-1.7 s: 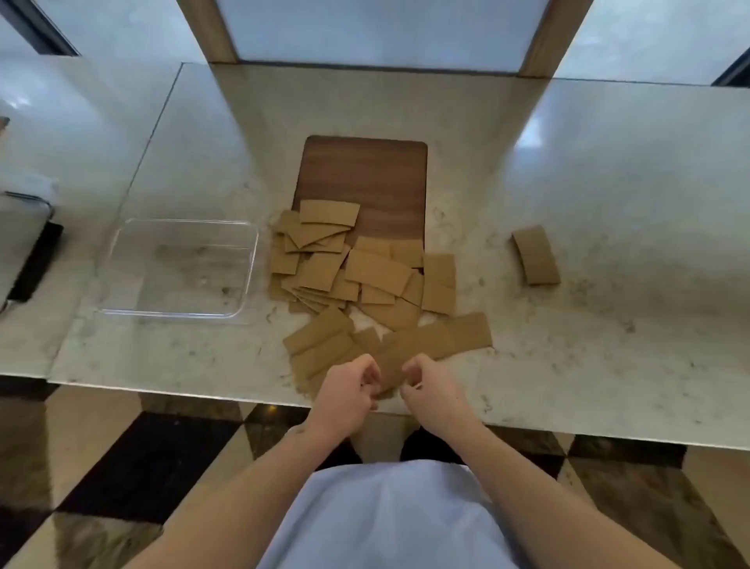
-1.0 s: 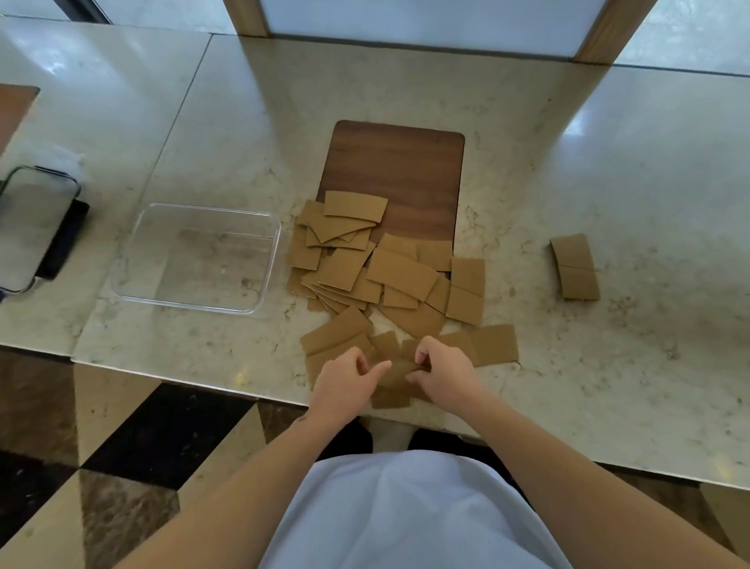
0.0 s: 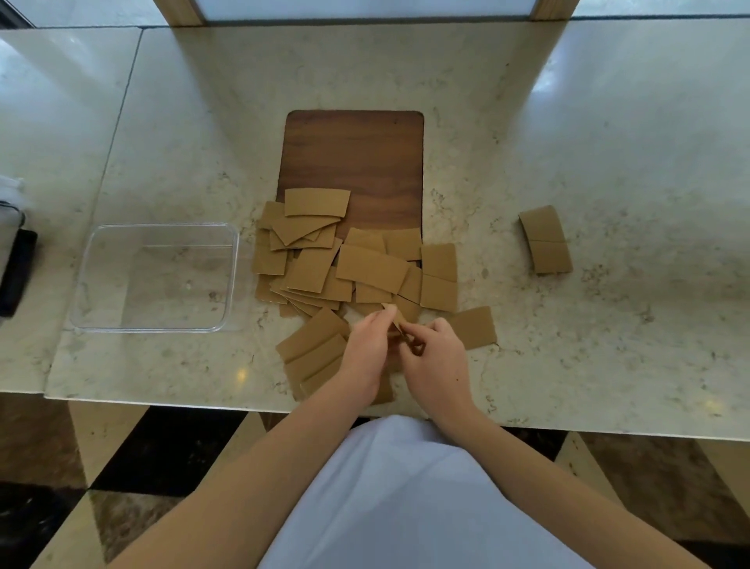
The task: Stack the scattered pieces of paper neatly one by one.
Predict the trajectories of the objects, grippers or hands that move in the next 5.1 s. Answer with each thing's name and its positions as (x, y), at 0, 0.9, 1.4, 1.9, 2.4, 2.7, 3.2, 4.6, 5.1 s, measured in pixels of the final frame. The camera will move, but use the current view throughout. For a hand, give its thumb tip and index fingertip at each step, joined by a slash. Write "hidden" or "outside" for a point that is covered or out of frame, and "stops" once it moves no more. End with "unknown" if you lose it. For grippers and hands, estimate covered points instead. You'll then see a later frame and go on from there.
stack of brown paper sleeves: (395, 334) (369, 359) (374, 352) (371, 331) (376, 339) (377, 342) (358, 363) (323, 356) (298, 369)
brown paper sleeve: hidden (418, 331) (382, 344) (381, 323) (379, 328) hidden hidden hidden hidden
brown paper sleeve: (471, 328) (471, 328) (471, 328) (471, 328) (471, 328) (471, 328) (462, 359) hidden hidden
left hand: (390, 311)/(404, 321) (356, 313)/(387, 325) (364, 298)/(413, 323) (363, 293)/(405, 310) (353, 292)/(403, 309) (366, 300)/(403, 315) (341, 313)/(374, 321) (325, 332)/(317, 303) (280, 329)/(306, 323)
right hand: (402, 337)/(394, 324) (437, 334)/(440, 333) (393, 325)/(392, 325) (369, 334)/(380, 322) (361, 368)/(372, 314) (438, 327)/(440, 311) (455, 353)/(477, 338) (402, 336)/(390, 321) (344, 383)/(347, 343)

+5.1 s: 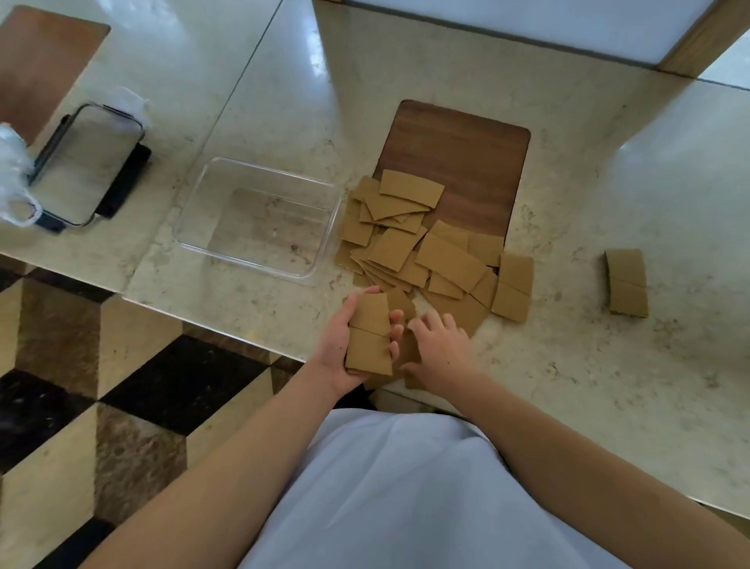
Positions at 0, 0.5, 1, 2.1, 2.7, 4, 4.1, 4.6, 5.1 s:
stack of brown paper sleeves: (369, 334) (349, 333) (384, 333) (358, 330) (387, 324) (369, 334) (372, 333) (393, 339) (406, 340)
brown paper sleeve: (407, 346) (421, 337) (407, 308) hidden hidden hidden hidden hidden hidden
brown paper sleeve: (394, 336) (394, 336) hidden (396, 329) (421, 293) hidden hidden hidden hidden
brown paper sleeve: (414, 371) (414, 371) (414, 371) (414, 371) (414, 371) (422, 359) (427, 358) (420, 307) (429, 286)
left hand: (363, 293)/(386, 294) (353, 295)/(368, 295) (370, 284)/(391, 293) (340, 285)/(365, 288) (374, 272)/(401, 282) (361, 284)/(375, 296) (364, 285)/(378, 294) (380, 272)/(416, 286) (404, 276)/(441, 305)
right hand: (399, 362)/(409, 326) (422, 354)/(425, 344) (413, 315)/(419, 325) (390, 344)/(393, 310) (426, 297)/(423, 300) (416, 358)/(442, 329) (424, 348)/(441, 340) (425, 286)/(418, 288) (434, 278)/(430, 279)

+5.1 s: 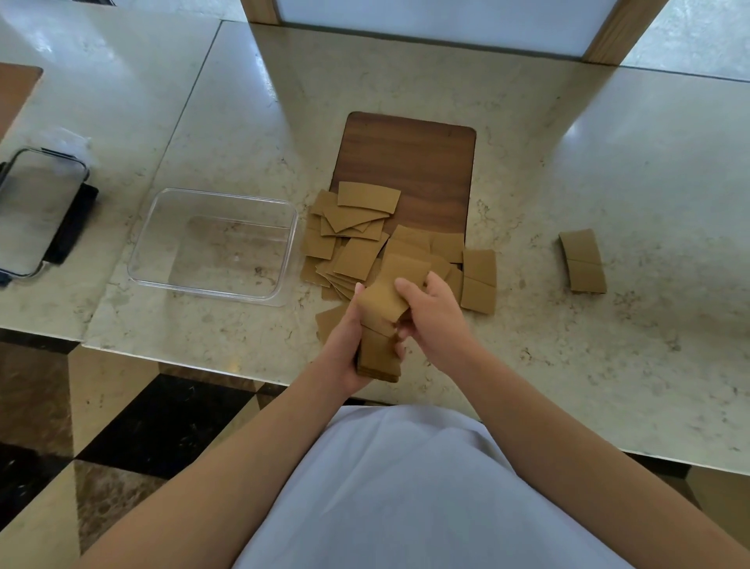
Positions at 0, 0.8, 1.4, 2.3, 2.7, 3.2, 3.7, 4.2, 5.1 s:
stack of brown paper sleeves: (379, 346) (374, 348) (372, 338) (307, 367) (313, 361) (353, 363) (306, 368) (290, 379) (323, 369)
brown paper sleeve: (393, 290) (395, 294) (371, 335) hidden hidden hidden hidden hidden hidden
brown paper sleeve: (329, 321) (329, 321) (329, 321) (336, 325) (360, 297) (360, 337) hidden hidden hidden
left hand: (368, 283)/(409, 307) (367, 288)/(398, 312) (350, 286)/(383, 298) (282, 318)/(311, 329) (295, 313)/(318, 321) (334, 304)/(369, 317) (280, 317)/(308, 331) (255, 329)/(297, 334) (304, 319)/(327, 331)
right hand: (398, 281)/(394, 283) (401, 297)/(407, 311) (404, 335)/(381, 327) (361, 334)/(348, 302) (357, 299)/(350, 309) (354, 321)/(375, 354) (371, 339)/(351, 309) (333, 333)/(331, 322) (358, 322)/(365, 326)

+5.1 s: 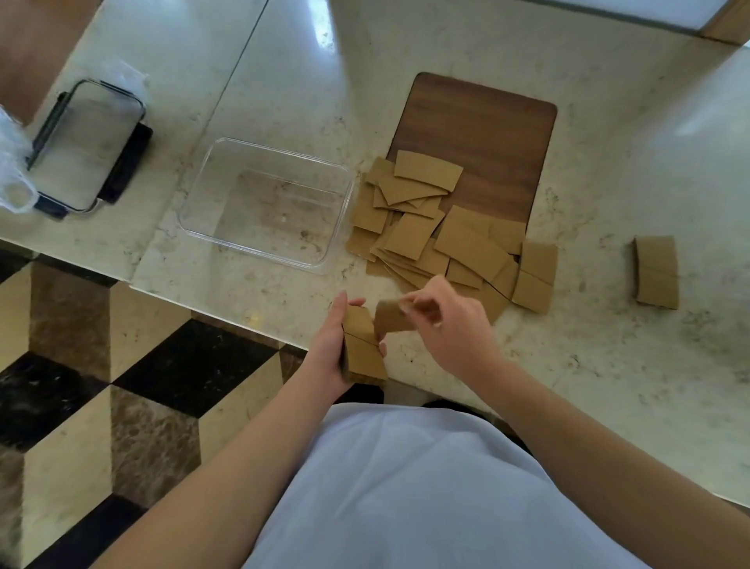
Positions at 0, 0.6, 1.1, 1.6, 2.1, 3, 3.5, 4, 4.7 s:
stack of brown paper sleeves: (362, 346) (355, 344) (381, 346) (397, 340) (420, 338) (455, 323) (438, 302) (432, 309) (422, 316)
brown paper sleeve: (395, 317) (370, 329) (389, 320) (418, 343) hidden hidden hidden hidden hidden
brown paper sleeve: (536, 277) (536, 277) (536, 277) (536, 277) (534, 276) (460, 313) hidden hidden hidden
brown paper sleeve: (472, 250) (472, 250) (472, 250) (472, 250) (472, 250) (472, 250) (467, 240) (490, 262) hidden
left hand: (349, 292)/(370, 308) (335, 285)/(386, 306) (372, 286)/(388, 288) (410, 288)/(412, 294) (446, 298)/(442, 292) (475, 303)/(469, 278) (421, 238)/(451, 262) (425, 248)/(442, 271) (436, 285)/(432, 263)
right hand: (408, 306)/(416, 311) (404, 343)/(405, 346) (401, 342)/(386, 322) (415, 312)/(434, 294) (520, 286)/(542, 280) (475, 300)/(476, 306) (460, 266)/(480, 234) (491, 252)/(482, 259) (502, 281)/(523, 262)

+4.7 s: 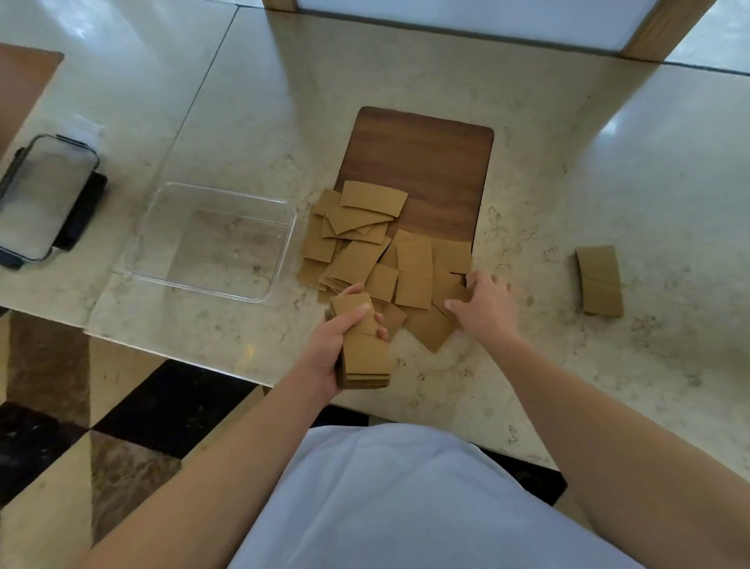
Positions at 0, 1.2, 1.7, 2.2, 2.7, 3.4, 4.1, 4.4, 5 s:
stack of brown paper sleeves: (362, 343) (389, 367) (377, 366) (356, 350) (367, 349) (349, 349) (366, 362) (373, 374) (369, 328)
brown paper sleeve: (451, 293) (413, 332) (379, 351) hidden hidden hidden hidden hidden hidden
brown paper sleeve: (414, 272) (414, 272) (414, 272) (407, 277) (395, 326) hidden hidden hidden hidden
brown paper sleeve: (430, 327) (430, 327) (430, 327) (430, 327) (423, 325) (414, 322) (411, 362) (389, 354) hidden
left hand: (373, 312)/(371, 289) (406, 307)/(423, 314) (399, 323)/(409, 318) (362, 306)/(362, 311) (379, 301)/(395, 316) (347, 301)/(363, 306) (378, 305)/(400, 323) (393, 317)/(421, 339) (382, 299)/(395, 278)
right hand: (449, 301)/(470, 280) (405, 336)/(426, 316) (376, 333)/(380, 292) (408, 276)/(429, 281) (396, 324)/(396, 336) (401, 321)/(428, 309) (393, 347)/(393, 339) (381, 346)/(384, 304) (418, 255)/(440, 244)

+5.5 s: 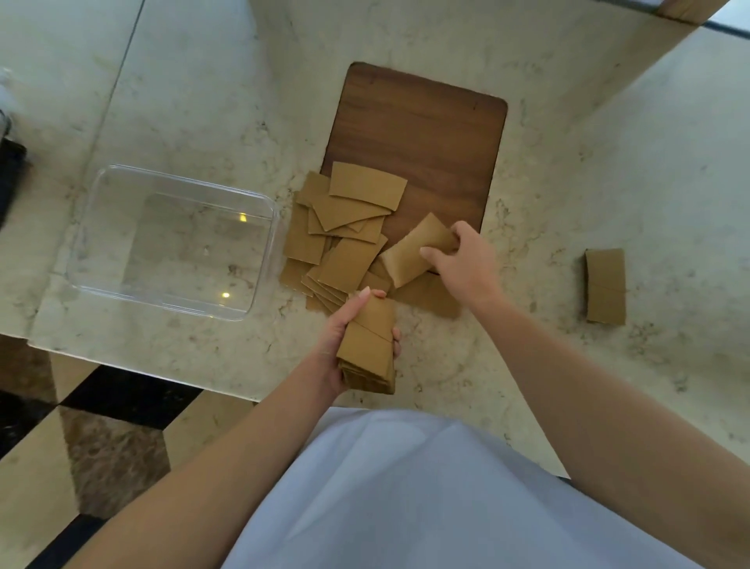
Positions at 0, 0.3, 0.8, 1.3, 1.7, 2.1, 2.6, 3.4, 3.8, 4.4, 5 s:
stack of brown paper sleeves: (368, 344) (383, 354) (376, 381) (379, 389) (378, 349) (378, 339) (410, 365) (521, 338) (499, 339) (530, 333) (518, 335)
brown paper sleeve: (418, 249) (437, 276) (408, 332) (383, 369) hidden hidden hidden hidden hidden hidden hidden
brown paper sleeve: hidden (401, 260) (401, 260) (401, 260) (401, 260) (396, 257) (457, 326) hidden hidden hidden hidden
left hand: (381, 294)/(390, 302) (403, 306)/(411, 311) (376, 319)/(412, 323) (391, 356)/(407, 334) (383, 307)/(400, 297) (381, 296)/(398, 291) (427, 316)/(443, 319) (537, 310)/(534, 275) (528, 296)/(512, 285) (521, 294)/(517, 276) (517, 296)/(493, 275)
right hand: (423, 248)/(442, 246) (447, 276)/(456, 264) (411, 343)/(420, 307) (377, 337)/(386, 323) (410, 252)/(447, 248) (389, 261)/(421, 248) (462, 284)/(464, 280) (573, 336)/(568, 317) (529, 327)/(493, 338) (567, 331)/(563, 325) (527, 337)/(513, 343)

